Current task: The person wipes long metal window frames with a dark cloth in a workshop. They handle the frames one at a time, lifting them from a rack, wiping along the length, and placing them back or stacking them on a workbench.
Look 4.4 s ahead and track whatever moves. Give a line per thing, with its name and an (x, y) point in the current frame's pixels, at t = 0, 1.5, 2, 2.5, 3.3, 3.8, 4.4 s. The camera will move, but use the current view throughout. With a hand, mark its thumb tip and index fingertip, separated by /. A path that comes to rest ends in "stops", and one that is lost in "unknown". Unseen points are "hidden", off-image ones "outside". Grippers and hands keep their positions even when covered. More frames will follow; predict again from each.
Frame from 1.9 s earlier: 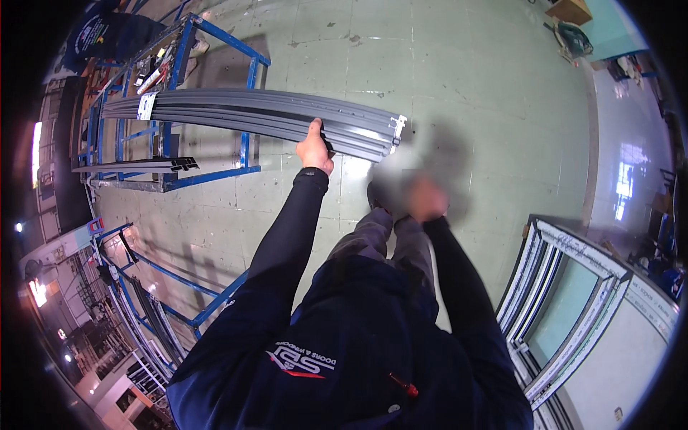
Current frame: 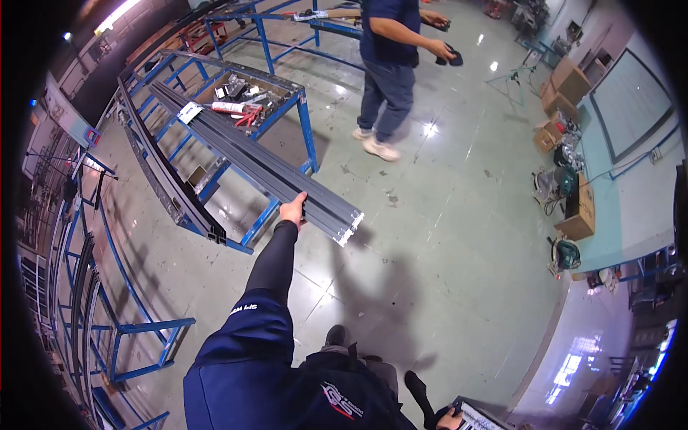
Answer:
dark cloth: (421, 398) (510, 201) (543, 171) (541, 125) (483, 24) (461, 19) (457, 17)
gray metal profile with white label: (245, 154) (236, 112) (236, 112) (236, 112) hidden hidden hidden
left hand: (305, 192)/(305, 202) (411, 125)/(404, 130) (466, 108)/(462, 113) (464, 95)/(460, 99) (485, 27)/(484, 30) (463, 18)/(458, 20) (457, 18)/(455, 19)
right hand: (453, 408)/(459, 409) (531, 202)/(531, 207) (549, 159)/(550, 165) (555, 117)/(559, 122) (489, 24)/(491, 26) (463, 21)/(464, 22) (454, 13)/(454, 14)

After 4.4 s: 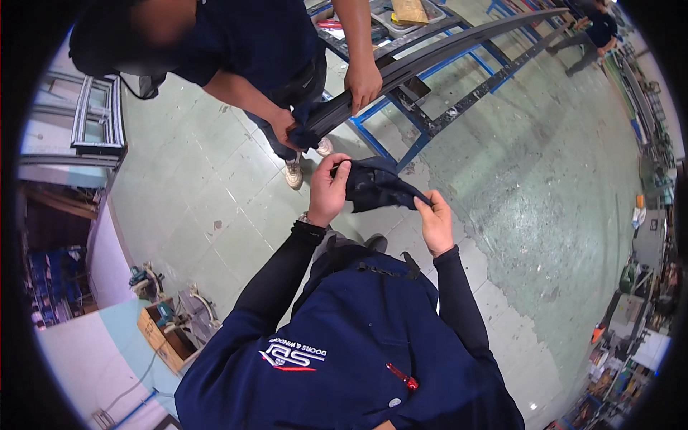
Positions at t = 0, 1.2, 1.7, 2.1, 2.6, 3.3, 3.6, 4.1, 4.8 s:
dark cloth: (376, 185) (384, 186) (340, 190) (353, 197) (306, 188) (259, 145) (265, 142) (277, 120) (319, 115)
large three-sided dark metal window frame: (451, 45) (451, 45) (451, 45) (451, 45) (451, 45) (451, 45) (451, 45) (442, 46) (460, 57)
left hand: (347, 162)/(348, 160) (373, 188)/(376, 186) (286, 179)/(278, 174) (344, 204)/(356, 206) (273, 188)/(280, 187) (248, 148)/(253, 142) (246, 144)/(253, 142) (297, 118)/(298, 127) (314, 122)/(311, 126)
right hand: (416, 199)/(415, 201) (416, 208)/(422, 194) (374, 198)/(375, 188) (358, 215)/(353, 207) (372, 189)/(371, 180) (345, 137)/(347, 139) (357, 144)/(361, 145) (405, 78)/(414, 83) (407, 61)/(425, 74)

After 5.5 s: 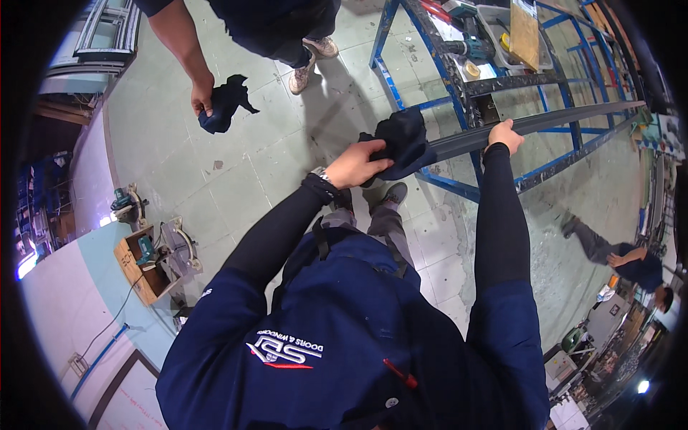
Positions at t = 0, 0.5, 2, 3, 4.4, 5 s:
dark cloth: (401, 143) (376, 143) (372, 142) (363, 165) (365, 177) (364, 173)
left hand: (390, 163)/(381, 155) (390, 165)/(396, 158) (393, 158)/(386, 167) (372, 184)/(364, 184) (358, 183)/(356, 187) (370, 183)/(369, 191)

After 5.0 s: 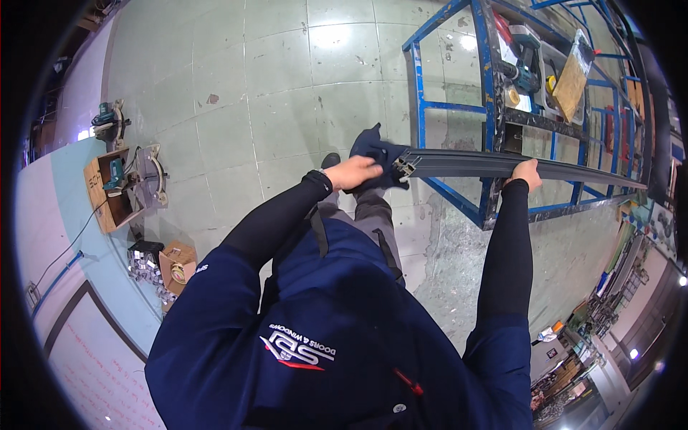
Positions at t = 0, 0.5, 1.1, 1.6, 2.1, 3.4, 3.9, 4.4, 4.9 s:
dark cloth: (376, 156) (397, 146) (392, 139) (321, 152) (274, 168) (329, 175) (428, 211) (481, 208) (559, 213)
large three-sided dark metal window frame: (557, 170) (558, 171) (560, 177) (585, 179) (560, 122) stops
left hand: (380, 169)/(375, 175) (398, 155)/(399, 160) (403, 164)/(390, 154) (311, 155)/(307, 148) (271, 159)/(253, 157) (324, 182)/(318, 182) (419, 217)/(414, 212) (479, 222)/(476, 217) (558, 216)/(556, 212)
right hand: (535, 158)/(533, 173) (535, 158)/(532, 173) (532, 164)/(525, 177) (525, 166)/(520, 168) (420, 282)/(417, 283) (450, 263)/(448, 260) (435, 299)/(434, 299) (500, 284)/(497, 281) (506, 287)/(501, 287)

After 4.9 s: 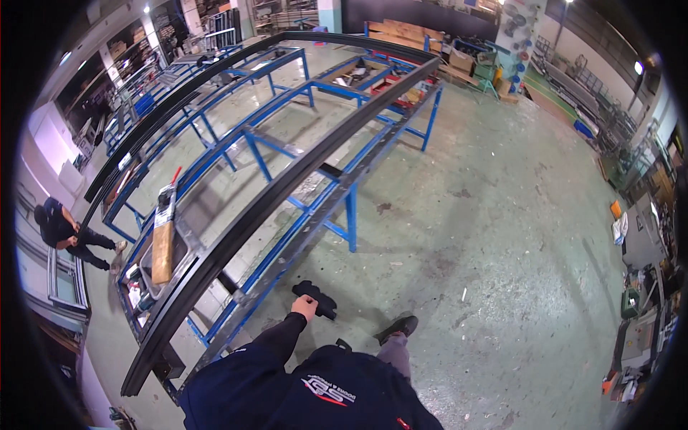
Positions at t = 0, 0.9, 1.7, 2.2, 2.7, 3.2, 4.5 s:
dark cloth: (316, 298) (413, 181) (451, 81) (433, 75) (427, 63) (425, 67) (438, 87)
left hand: (316, 303)/(312, 304) (416, 178)/(410, 180) (447, 78)/(443, 80) (434, 72)/(435, 78) (431, 64)/(428, 66) (428, 64)/(431, 71) (444, 87)/(440, 89)
right hand: (409, 397)/(407, 401) (498, 242)/(498, 250) (506, 124)/(506, 128) (494, 113)/(496, 118) (474, 79)/(474, 81) (451, 75)/(452, 78) (429, 68)/(430, 70)

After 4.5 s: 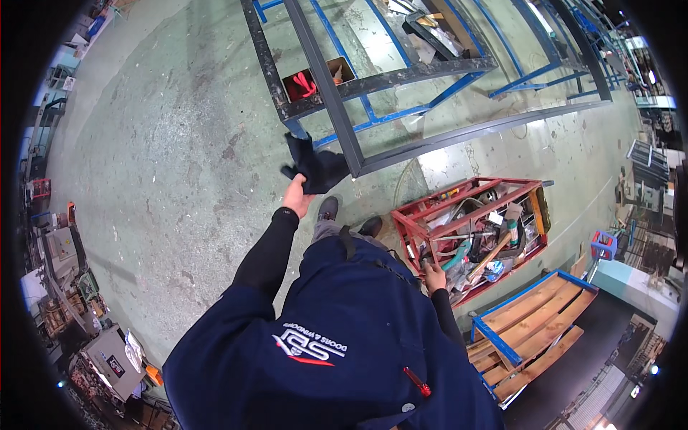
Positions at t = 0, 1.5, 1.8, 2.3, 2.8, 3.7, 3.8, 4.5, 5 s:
dark cloth: (316, 167) (344, 172) (352, 171) (310, 167) (269, 202) (361, 279) (364, 291) (455, 283) (506, 274)
large three-sided dark metal window frame: (299, 21) (303, 21) (297, 5) outside stops
left hand: (303, 174)/(313, 172) (340, 170)/(351, 173) (342, 173)/(346, 166) (298, 166)/(300, 163) (259, 195)/(262, 184) (339, 280)/(337, 277) (342, 293)/(340, 288) (420, 323)/(412, 322) (511, 267)/(502, 271)
right hand: (425, 261)/(421, 265) (381, 148)/(406, 138) (379, 146)/(403, 136) (397, 156)/(427, 152) (381, 299)/(382, 305) (354, 398)/(351, 395) (355, 396)/(350, 393) (497, 332)/(493, 332) (530, 299)/(525, 302)

